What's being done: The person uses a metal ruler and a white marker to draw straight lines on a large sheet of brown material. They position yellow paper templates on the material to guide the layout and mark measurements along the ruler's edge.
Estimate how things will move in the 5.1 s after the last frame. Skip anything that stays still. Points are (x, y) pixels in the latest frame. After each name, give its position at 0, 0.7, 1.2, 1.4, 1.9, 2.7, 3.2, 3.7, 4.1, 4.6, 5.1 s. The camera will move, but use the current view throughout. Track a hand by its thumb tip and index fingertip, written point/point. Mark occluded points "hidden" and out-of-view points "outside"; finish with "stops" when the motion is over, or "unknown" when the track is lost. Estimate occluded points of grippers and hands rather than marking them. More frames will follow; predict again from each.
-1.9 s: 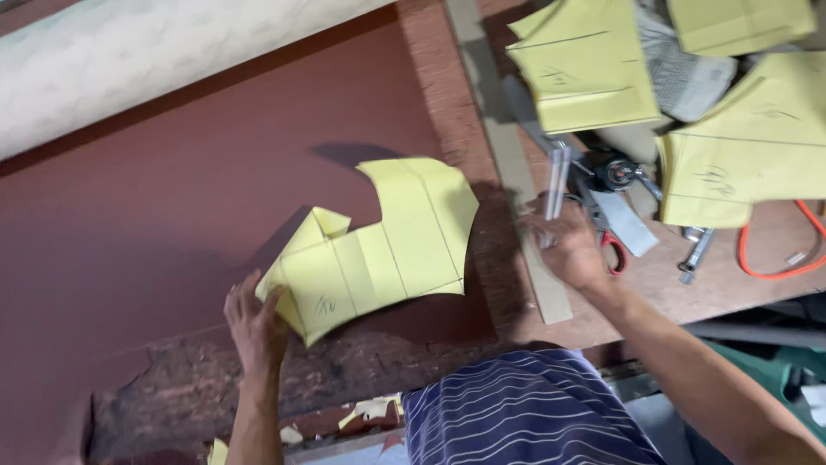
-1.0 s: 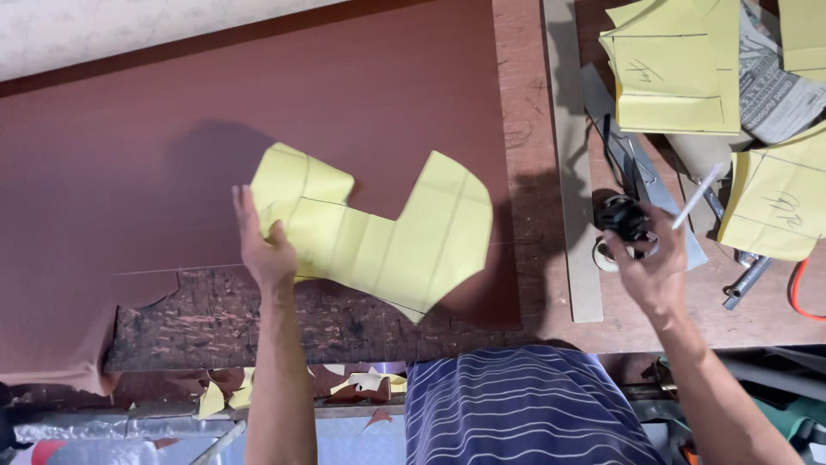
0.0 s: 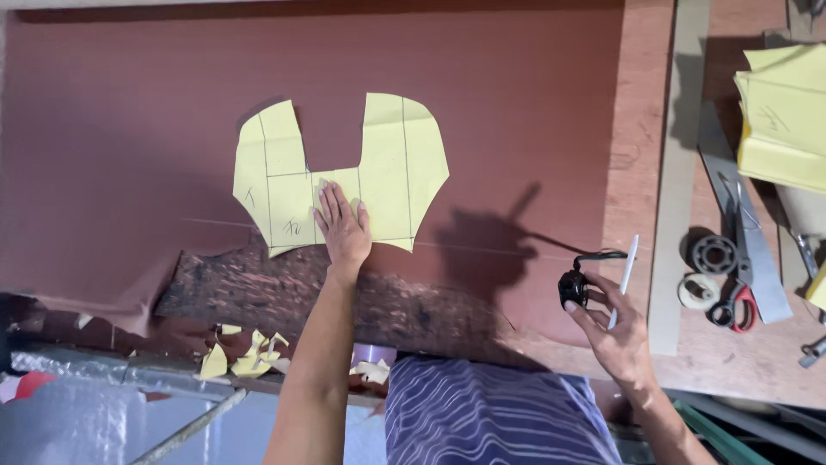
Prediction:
yellow U-shaped paper template: (337, 201) (356, 196) stops
black tape measure with wrist strap: (573, 288) (458, 286) (446, 305) (450, 311) (418, 303) (257, 219) (271, 195) (269, 194) (333, 212) (451, 232) (439, 215)
white marker pen: (625, 279) (508, 260) (493, 255) (489, 264) (499, 245) (553, 243) (577, 253) (576, 255) (607, 267) (635, 261) (718, 255)
left hand: (361, 208)/(332, 186) (461, 294)/(454, 265) (452, 306)/(453, 290) (442, 304)/(453, 295) (438, 313)/(426, 300) (272, 215)/(269, 212) (284, 192)/(281, 188) (282, 191)/(279, 188) (347, 209)/(341, 208) (464, 231)/(463, 220) (450, 214)/(446, 213)
right hand: (572, 308)/(587, 275) (485, 279)/(477, 268) (472, 294)/(464, 273) (472, 304)/(463, 278) (476, 289)/(478, 276) (544, 238)/(538, 218) (585, 250)/(570, 242) (572, 250)/(565, 245) (600, 252)/(591, 248) (618, 249)/(620, 244) (696, 239)/(702, 228)

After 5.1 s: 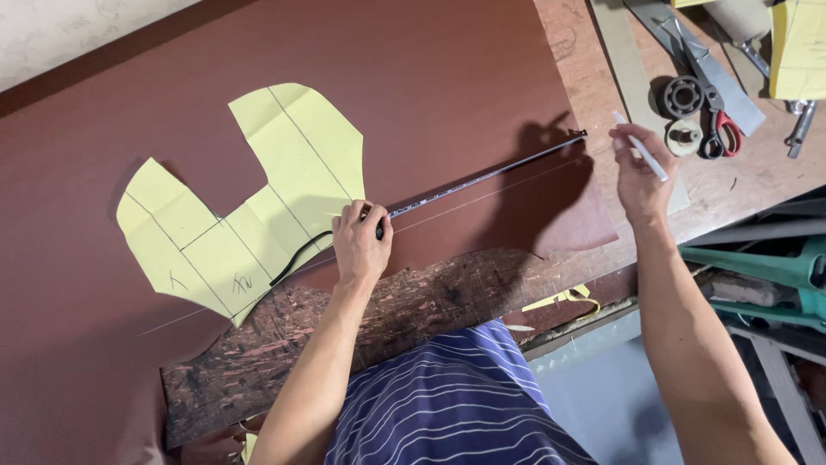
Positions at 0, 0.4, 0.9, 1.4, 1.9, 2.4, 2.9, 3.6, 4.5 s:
black tape measure with wrist strap: (376, 225) (375, 225) (376, 226) (374, 222) (375, 227) (367, 206) (351, 148) (349, 152) (346, 155)
white marker pen: (640, 146) (641, 176) (560, 199) (558, 189) (562, 186) (573, 191) (591, 217) (543, 106) (536, 108)
left hand: (387, 218)/(383, 219) (386, 219)/(382, 221) (386, 219)/(382, 220) (384, 216)/(380, 217) (384, 217)/(380, 218) (379, 194)/(374, 193) (361, 142)/(357, 141) (358, 144)/(353, 145) (357, 147)/(353, 148)
right hand: (616, 141)/(617, 128) (638, 160)/(619, 151) (537, 191)/(537, 180) (536, 183)/(534, 170) (537, 179)/(536, 170) (549, 181)/(549, 168) (571, 207)/(571, 190) (522, 101)/(518, 86) (511, 100)/(510, 88)

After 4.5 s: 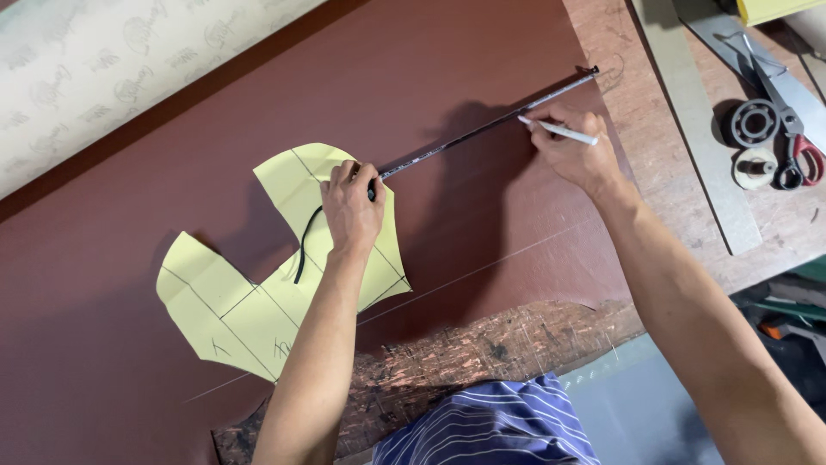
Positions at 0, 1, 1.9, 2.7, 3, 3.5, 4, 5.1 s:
black tape measure with wrist strap: (369, 189) (373, 188) (391, 291) (352, 295) (352, 293) (351, 295) (350, 296) (288, 314)
white marker pen: (559, 130) (492, 166) (652, 246) (620, 242) (568, 251) (528, 255) (528, 253) (613, 275)
left hand: (380, 180)/(376, 181) (381, 182)/(376, 181) (404, 280)/(397, 280) (365, 286)/(359, 285) (364, 284)/(359, 283) (363, 285)/(357, 285) (362, 286)/(356, 286) (299, 306)/(294, 304)
right hand: (532, 124)/(530, 112) (465, 163)/(461, 153) (643, 227)/(644, 204) (605, 224)/(609, 207) (547, 239)/(542, 225) (506, 248)/(502, 232) (508, 250)/(503, 236) (590, 261)/(583, 242)

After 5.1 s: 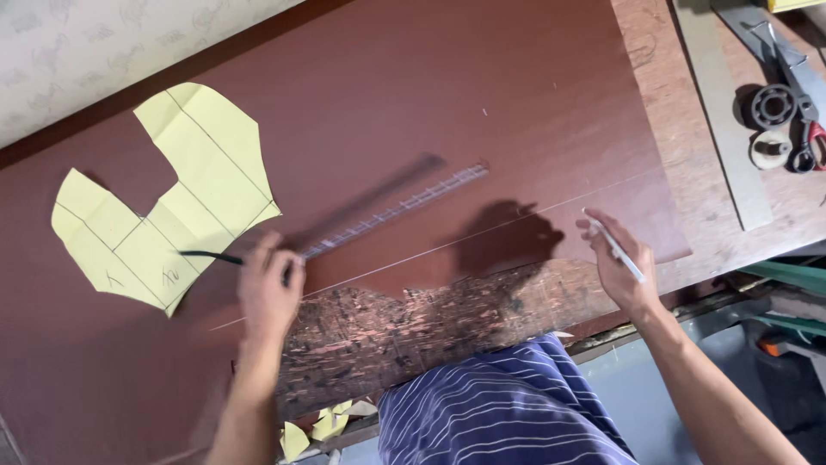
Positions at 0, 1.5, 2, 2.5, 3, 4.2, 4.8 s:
black tape measure with wrist strap: (285, 271) (340, 272) (339, 274) (340, 274) (341, 277) (339, 280) (305, 207)
white marker pen: (614, 247) (508, 257) (514, 250) (514, 246) (489, 263) (447, 272) (493, 279)
left hand: (296, 264)/(292, 262) (353, 264)/(346, 263) (353, 266)/(346, 265) (353, 268)/(345, 268) (355, 270)/(347, 266) (351, 274)/(344, 270) (318, 197)/(309, 197)
right hand: (592, 231)/(586, 213) (489, 249)/(487, 234) (495, 243)/(490, 227) (497, 243)/(492, 230) (466, 257)/(460, 243) (426, 271)/(420, 259) (471, 273)/(466, 257)

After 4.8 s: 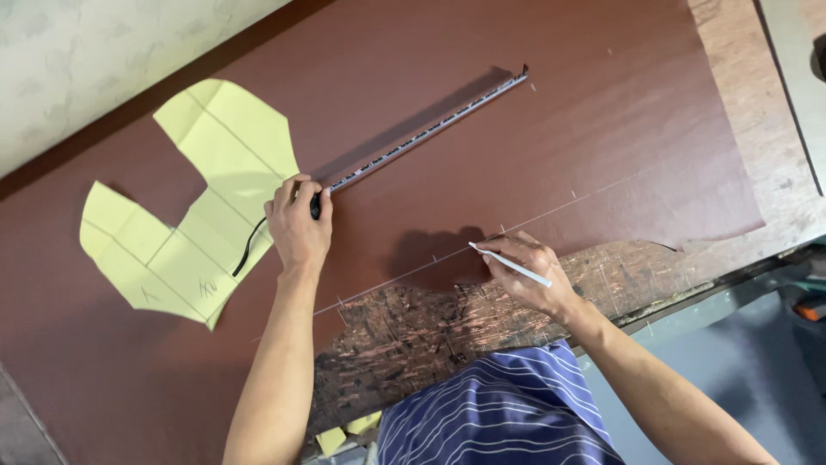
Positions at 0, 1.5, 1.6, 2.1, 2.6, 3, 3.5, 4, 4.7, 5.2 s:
white marker pen: (511, 265) (433, 190) (432, 186) (434, 180) (469, 176) (497, 162) (489, 162) (510, 156) (496, 150) (496, 175)
right hand: (488, 259)/(481, 243) (415, 186)/(408, 169) (412, 183)/(405, 165) (418, 179)/(408, 165) (447, 172)/(442, 157) (479, 160)/(472, 145) (470, 156)/(463, 141) (487, 147)/(482, 134) (481, 147)/(474, 134) (472, 152)/(469, 120)

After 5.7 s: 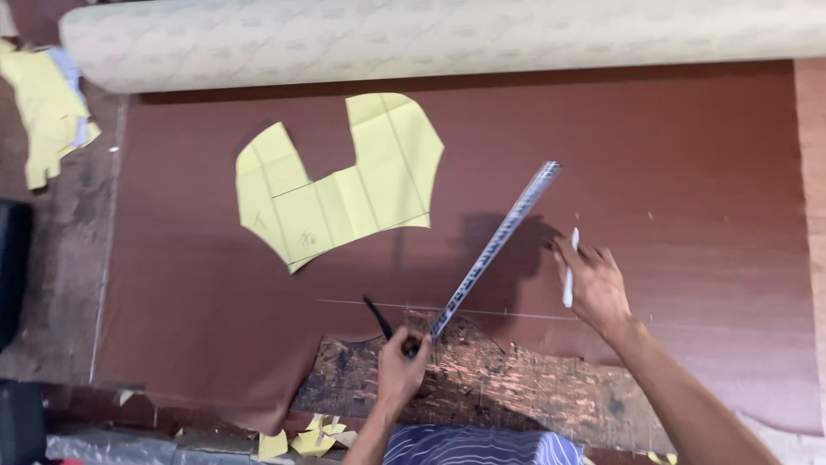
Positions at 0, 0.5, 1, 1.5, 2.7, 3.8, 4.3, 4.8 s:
yellow U-shaped paper template: (341, 207) (341, 207) (447, 243) (497, 257) (471, 256) (528, 229) (560, 212) (560, 212)
black tape measure with wrist strap: (410, 347) (408, 284) (496, 287) (542, 296) (446, 353) (383, 324) (417, 235) (420, 212)
white marker pen: (570, 267) hidden hidden hidden (622, 277) (562, 232) (651, 260) (660, 221)
left hand: (427, 340)/(424, 344) (419, 275)/(407, 273) (499, 280)/(482, 269) (546, 295)/(540, 294) (457, 348)/(458, 332) (391, 316)/(391, 305) (429, 231)/(425, 230) (432, 208)/(430, 206)
right hand: (562, 261)/(561, 240) (599, 310)/(603, 285) unknown

